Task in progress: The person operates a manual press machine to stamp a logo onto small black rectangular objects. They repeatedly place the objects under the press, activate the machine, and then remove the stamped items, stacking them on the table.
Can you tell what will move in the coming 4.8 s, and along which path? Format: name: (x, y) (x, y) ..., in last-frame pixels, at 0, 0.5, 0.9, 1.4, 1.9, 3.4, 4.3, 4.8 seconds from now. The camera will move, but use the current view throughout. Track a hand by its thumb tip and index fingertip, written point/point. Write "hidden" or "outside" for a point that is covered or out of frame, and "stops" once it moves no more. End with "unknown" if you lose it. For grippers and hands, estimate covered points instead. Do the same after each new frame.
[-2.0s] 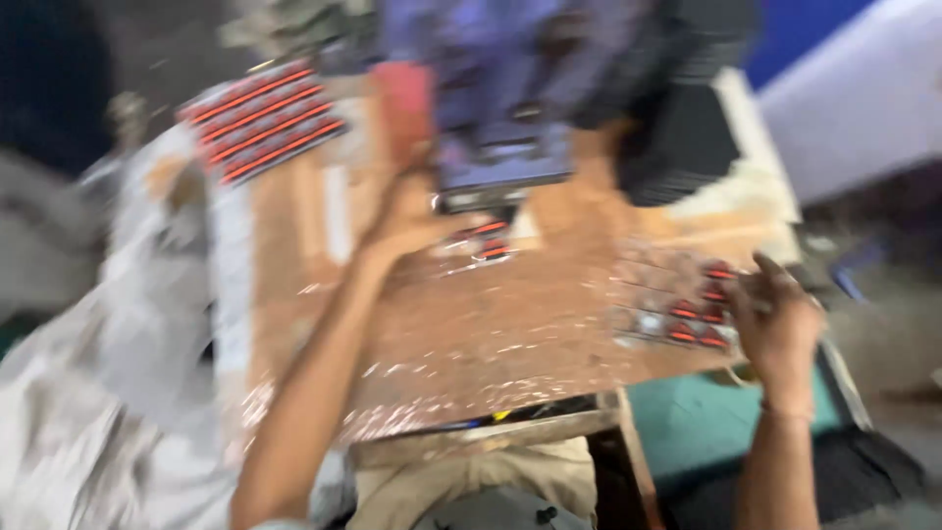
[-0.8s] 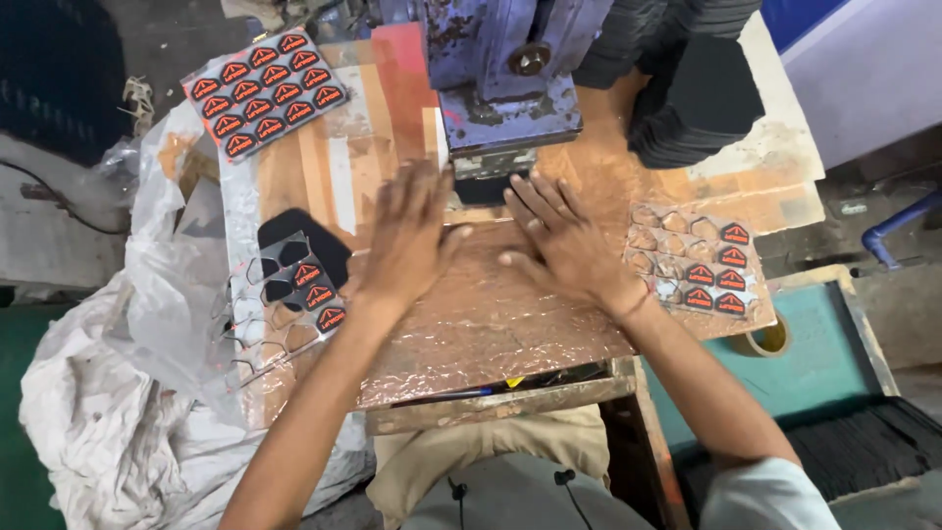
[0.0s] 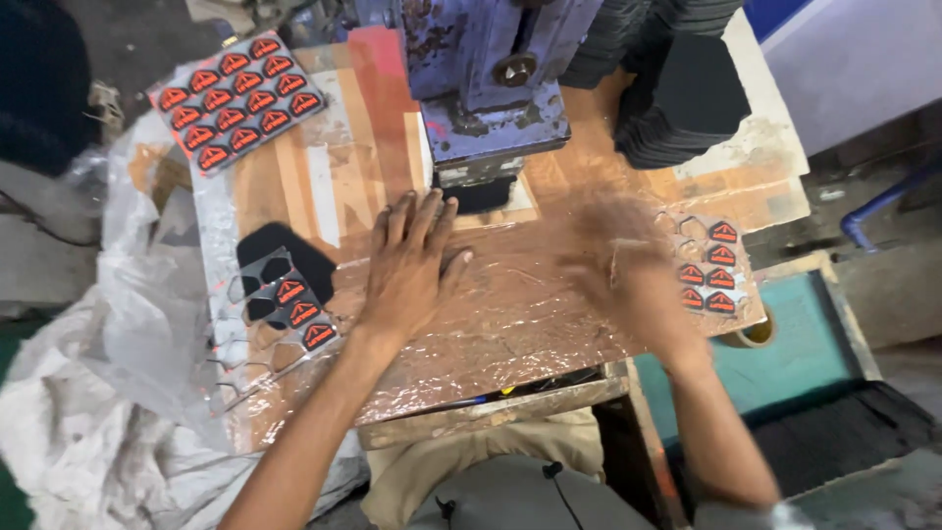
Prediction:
clear plastic sheet with orange logos: (269, 327) (269, 327) (269, 327) (269, 327) (269, 327) (496, 382) (664, 317) (696, 266)
clear plastic sheet with orange logos: (689, 265) (632, 272) (465, 211) (451, 175) (450, 175) (422, 186) (422, 186) (483, 187)
black fabric patch: (286, 268) (286, 268) (286, 268) (286, 268) (286, 268) (440, 315) (174, 295) (174, 295)
left hand: (470, 254)/(448, 202) (468, 264)/(449, 209) (466, 262)/(446, 207) (465, 255)/(447, 203) (465, 257)/(446, 202) (438, 277)/(418, 271) (453, 246)/(455, 202) (457, 223)/(480, 202)
right hand: (573, 271)/(602, 222) (671, 281)/(666, 255) (532, 214)/(521, 206) (517, 194)/(525, 158) (514, 195)/(523, 160) (539, 382)/(534, 373) (702, 267)/(702, 265) (730, 208)/(731, 217)

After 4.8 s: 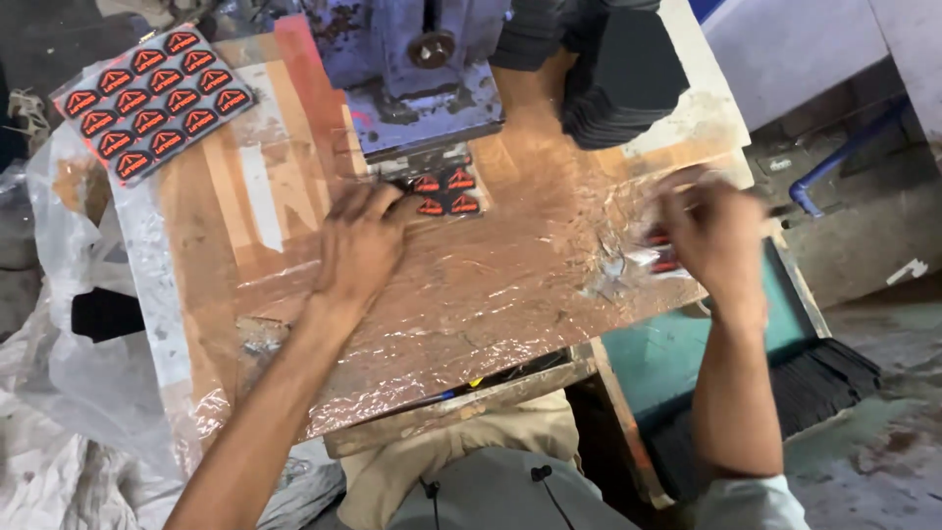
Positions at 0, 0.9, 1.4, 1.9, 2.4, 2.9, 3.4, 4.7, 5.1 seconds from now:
clear plastic sheet with orange logos: (636, 247) (566, 273) (600, 247) (600, 247) (600, 247) (600, 247) (641, 265) (357, 190) (353, 195)
clear plastic sheet with orange logos: (412, 184) (226, 301) stops
black fabric patch: (424, 185) (240, 284) stops
left hand: (393, 222)/(415, 198) (509, 386)/(488, 297) (421, 342)/(405, 294) (398, 329)/(376, 283) (406, 240)/(379, 184) (407, 262)/(385, 209) (403, 264)/(384, 211) (399, 255)/(382, 204) (399, 252)/(377, 201)
right hand: (663, 186)/(666, 196) (604, 228)/(614, 233) (642, 143)/(681, 75) (626, 197)/(629, 175) (422, 260)/(425, 189) (434, 246)/(431, 191) (672, 288)/(699, 279) (431, 201)/(431, 186) (427, 203)/(426, 184)

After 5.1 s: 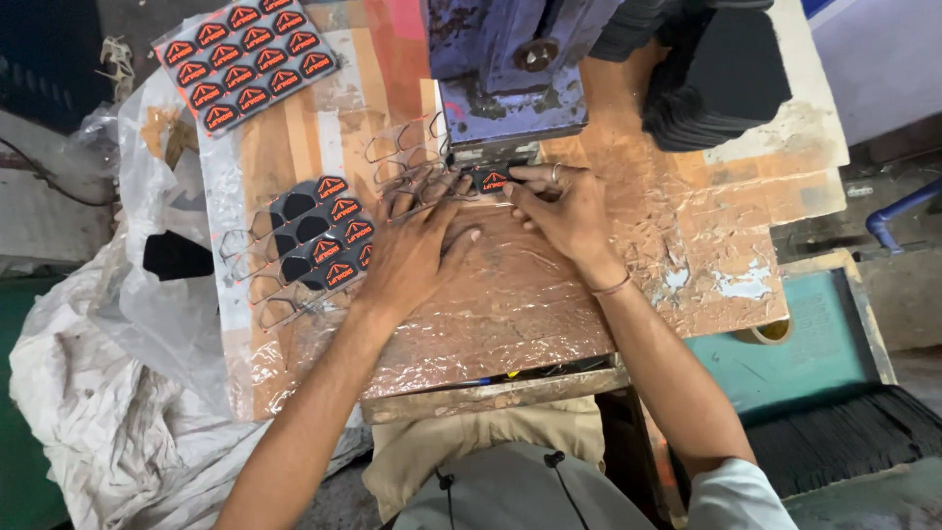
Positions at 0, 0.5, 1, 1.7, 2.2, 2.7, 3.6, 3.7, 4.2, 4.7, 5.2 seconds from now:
clear plastic sheet with orange logos: (437, 169) (435, 158) (435, 158) (435, 158) (435, 158) (447, 149) (265, 260) stops
clear plastic sheet with orange logos: (302, 250) (302, 250) (317, 310) (472, 459) (639, 246) (701, 248) (698, 255) (698, 255) (698, 255) (708, 251) (507, 206)
black fabric patch: (315, 236) (315, 236) (310, 315) (459, 275) (196, 257) hidden hidden hidden hidden hidden hidden
black fabric patch: (490, 177) (490, 177) (490, 177) (490, 177) (490, 177) (501, 168) (301, 231) stops
black fabric patch: hidden hidden hidden hidden hidden hidden (512, 231) (499, 193) (495, 180) stops
left hand: (477, 234)/(464, 179) (461, 235)/(446, 189) (338, 312)/(292, 270) (470, 237)/(433, 285) (299, 262)/(292, 232) (476, 199)/(495, 165) (374, 288)/(345, 238) (442, 262)/(409, 194) (484, 231)/(461, 172) (481, 238)/(466, 184) (486, 241)/(473, 184)
right hand: (511, 187)/(512, 168) (531, 200)/(520, 186) (516, 328)/(513, 271) (517, 435)/(519, 437) (682, 258)/(690, 244) (758, 252)/(785, 230) (522, 339)/(534, 270) (515, 290)/(525, 219) (518, 243)/(520, 178) (716, 265)/(796, 232) (506, 254)/(520, 231)

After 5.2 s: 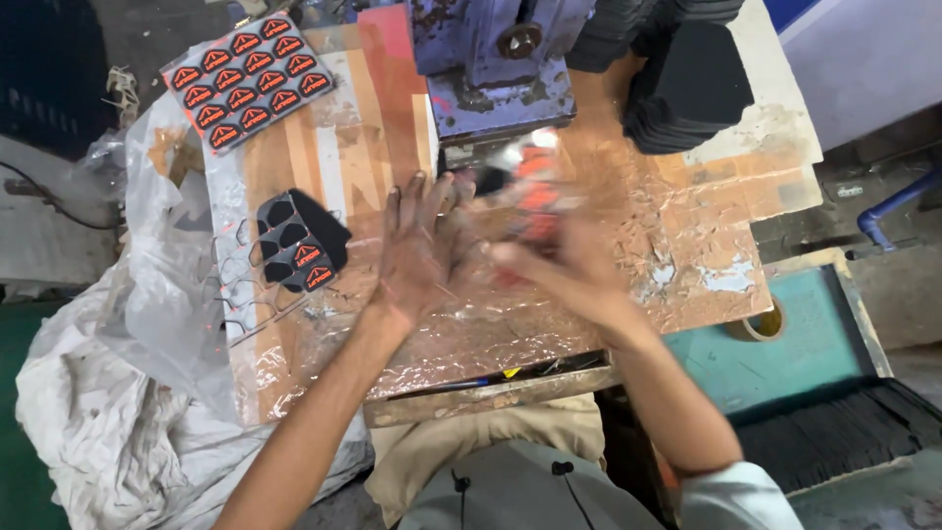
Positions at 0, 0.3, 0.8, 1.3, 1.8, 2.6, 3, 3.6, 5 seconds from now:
clear plastic sheet with orange logos: (271, 265) (271, 265) (271, 265) (271, 265) (271, 265) (411, 327) (487, 341) (653, 264) (686, 248)
clear plastic sheet with orange logos: (497, 206) (447, 222) (450, 150) (446, 148) (263, 254) stops
black fabric patch: (303, 238) (303, 238) (303, 238) (303, 238) (303, 238) (428, 274) (440, 282) (188, 271) hidden
left hand: (481, 246)/(466, 191) (464, 253)/(467, 194) (485, 247)/(446, 181) (488, 245)/(454, 179) (471, 247)/(447, 181) (422, 253)/(421, 260) (452, 248)/(435, 261) (310, 274)/(307, 261) (454, 251)/(424, 180)
right hand: (500, 254)/(512, 233) (517, 236)/(511, 197) (525, 171)/(524, 159) (531, 165)/(527, 165) (539, 167)/(530, 167) (445, 280)/(438, 261) (567, 383)/(561, 369) (718, 233)/(715, 218) (503, 270)/(512, 197)

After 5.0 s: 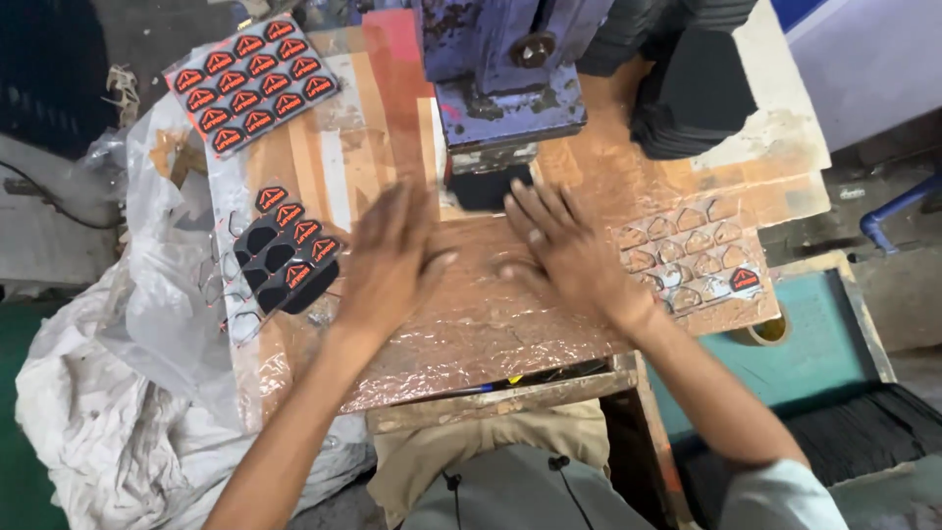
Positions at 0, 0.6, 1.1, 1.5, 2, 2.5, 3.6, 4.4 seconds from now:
clear plastic sheet with orange logos: (689, 256) (689, 256) (704, 257) (487, 265) (429, 166) (420, 160) (411, 154) (411, 154)
left hand: (455, 254)/(425, 183) (476, 240)/(461, 186) (473, 239)/(459, 195) (478, 237)/(465, 185) (480, 244)/(463, 186) (482, 244)/(459, 182) stops
right hand: (504, 273)/(513, 200) (504, 241)/(508, 172) (736, 283)/(767, 266) (549, 269)/(535, 248) (522, 167)/(520, 158) (499, 172)/(510, 179) (505, 223)/(506, 174) (504, 224)/(509, 178)

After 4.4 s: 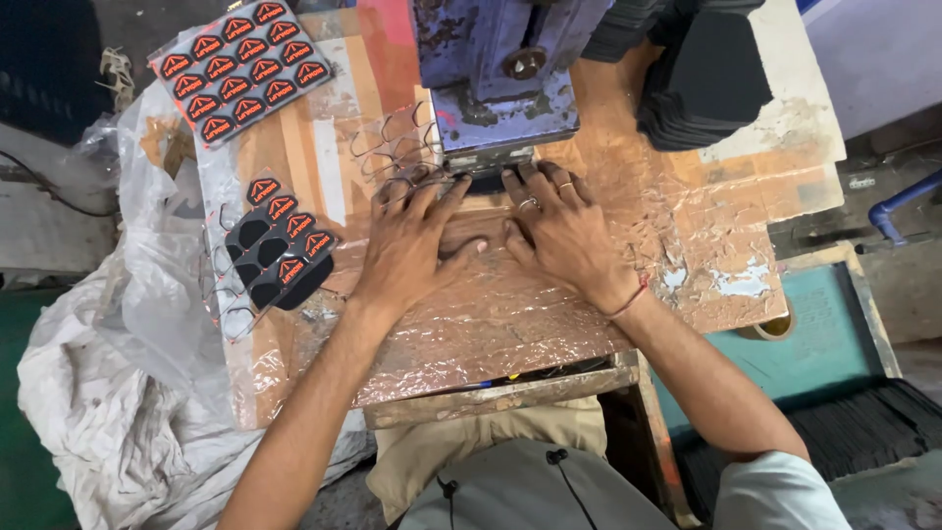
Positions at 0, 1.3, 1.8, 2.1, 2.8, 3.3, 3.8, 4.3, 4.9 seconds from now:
clear plastic sheet with orange logos: (417, 152) (417, 152) (417, 152) (417, 152) (426, 159) (301, 239) (256, 258) stops
clear plastic sheet with orange logos: (262, 255) (410, 306) (600, 268) (635, 223) (677, 250) stops
black fabric patch: (286, 264) (429, 297) (422, 271) (210, 266) hidden hidden hidden hidden hidden
black fabric patch: (484, 178) (466, 178) (466, 178) (466, 178) (500, 180) (348, 235) (306, 240) stops
left hand: (483, 245)/(462, 178) (430, 263)/(430, 247) (482, 303)/(477, 269) (286, 256)/(272, 230) (467, 212)/(481, 183) (341, 305)/(348, 279) (466, 223)/(451, 167) (468, 240)/(455, 189) (461, 243)/(448, 192)
right hand: (508, 223)/(514, 176) (464, 255)/(460, 243) (643, 291)/(638, 284) (682, 250)/(689, 229) (742, 187)/(800, 130) (722, 151)/(735, 152) (496, 246)/(499, 180) (505, 238)/(512, 196) (511, 328)/(503, 276)

